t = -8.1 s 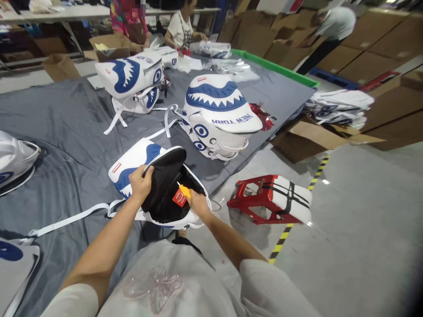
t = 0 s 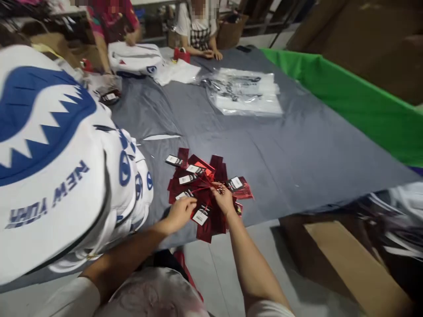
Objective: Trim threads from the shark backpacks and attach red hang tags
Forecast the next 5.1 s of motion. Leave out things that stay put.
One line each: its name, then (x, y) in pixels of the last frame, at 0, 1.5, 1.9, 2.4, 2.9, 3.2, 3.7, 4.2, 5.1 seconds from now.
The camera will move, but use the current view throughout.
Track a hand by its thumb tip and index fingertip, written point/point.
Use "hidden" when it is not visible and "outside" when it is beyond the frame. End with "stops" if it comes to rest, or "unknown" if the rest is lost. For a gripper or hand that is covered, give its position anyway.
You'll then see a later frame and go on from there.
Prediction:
red hang tag: (202, 217) (163, 282) hidden hidden hidden (18, 299) (24, 283) (27, 278) (42, 259)
left hand: (194, 207)/(198, 204) (166, 261)/(186, 247) (24, 277)/(45, 261) (42, 254)/(59, 243) (51, 254)/(64, 245) (9, 283)/(38, 249) (43, 255)/(47, 255) (37, 258)/(41, 256) (40, 250)/(48, 255)
right hand: (214, 188)/(212, 185) (200, 201)/(209, 192) (59, 281)/(56, 263) (61, 253)/(76, 240) (53, 261)/(73, 253) (32, 263)/(54, 250) (21, 259)/(36, 251) (31, 260)/(40, 254) (44, 251)/(46, 257)

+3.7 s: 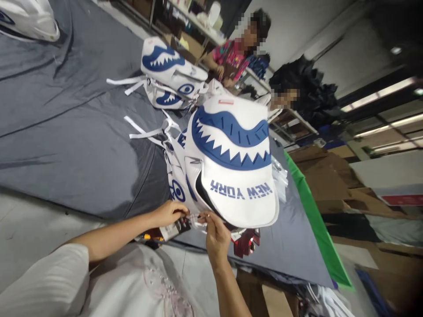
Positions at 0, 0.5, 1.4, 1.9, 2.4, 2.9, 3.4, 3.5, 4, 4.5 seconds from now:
red hang tag: (174, 229) (178, 227) (191, 219) (189, 218) (190, 218) (190, 219) (194, 221) (192, 222) (193, 222) (196, 221)
left hand: (182, 214)/(189, 217) (188, 216)/(190, 217) (189, 211)/(191, 217) (186, 215)/(187, 219) (189, 216)/(188, 215) (187, 217)/(193, 218) (190, 213)/(192, 215) stops
right hand: (208, 217)/(203, 213) (206, 219)/(199, 216) (201, 215)/(197, 220) (199, 218)/(191, 217) (197, 217)/(194, 220) (199, 215)/(195, 220) (202, 214)/(198, 219) stops

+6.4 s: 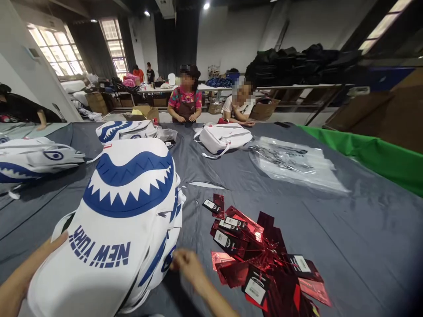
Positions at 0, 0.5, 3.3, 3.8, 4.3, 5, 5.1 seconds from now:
white shark backpack: (119, 216) (125, 219) (193, 153) stops
white shark backpack: (170, 242) hidden (154, 231) (150, 199) (154, 203) stops
left hand: (73, 227)/(80, 231) (71, 229)/(79, 223) (102, 255)/(102, 260) (121, 256)/(131, 257) (229, 313)/(235, 313) (251, 274)/(252, 275) (250, 282)/(250, 283)
right hand: (178, 239)/(176, 245) (149, 146)/(157, 140) (188, 205)/(188, 200) (228, 241)/(225, 238) (252, 258)/(249, 259) (253, 257)/(250, 252) (253, 252)/(251, 247)

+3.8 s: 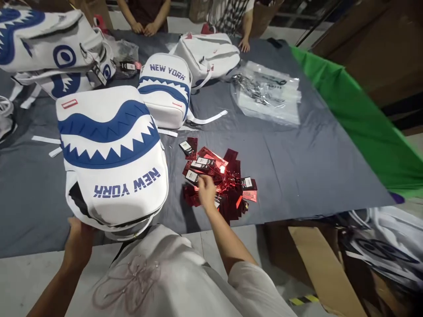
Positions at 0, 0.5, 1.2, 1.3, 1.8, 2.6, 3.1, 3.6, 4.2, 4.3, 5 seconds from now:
red hang tag: hidden hidden (217, 208) (222, 204) (178, 239) (82, 225) (103, 224) (82, 252) (75, 236) (73, 234) (72, 238)
left hand: (91, 216)/(106, 211) (196, 228)/(201, 225) (216, 197)/(217, 197) (215, 202)/(214, 203) (176, 233)/(182, 229) (73, 227)/(87, 218) (91, 226)/(104, 223) (84, 238)/(94, 216) (77, 223)/(86, 220) (76, 223)/(81, 219) (73, 227)/(83, 226)
right hand: (200, 178)/(198, 175) (218, 185)/(215, 186) (219, 184)/(217, 181) (219, 181)/(219, 177) (186, 231)/(183, 219) (101, 228)/(106, 214) (109, 230)/(113, 223) (90, 230)/(103, 216) (80, 231)/(85, 229) (79, 231)/(83, 229) (74, 231)/(85, 230)

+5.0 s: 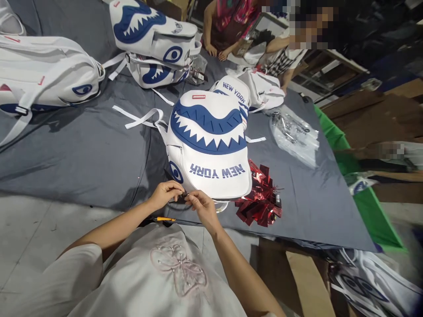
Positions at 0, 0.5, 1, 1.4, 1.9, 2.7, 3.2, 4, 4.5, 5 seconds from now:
left hand: (183, 192)/(183, 194) (181, 198)/(184, 200) (181, 199)/(185, 201) (181, 197)/(184, 202) (180, 200)/(181, 202) (178, 200)/(178, 206) (175, 201)/(177, 206) (179, 201)/(178, 204) (182, 202)/(181, 204) (183, 202)/(183, 205)
right hand: (189, 195)/(188, 198) (188, 200)/(183, 201) (190, 198)/(185, 201) (188, 199)/(184, 202) (187, 199)/(184, 204) (187, 201)/(184, 206) (183, 202)/(183, 208) (186, 200)/(185, 197) (189, 198)/(189, 198) (191, 199)/(190, 199)

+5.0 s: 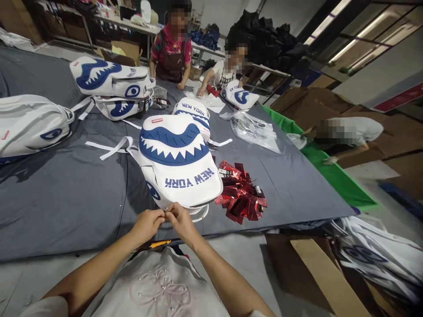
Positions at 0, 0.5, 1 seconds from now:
right hand: (169, 213)/(169, 214) (172, 187)/(167, 173) (165, 207)/(159, 213)

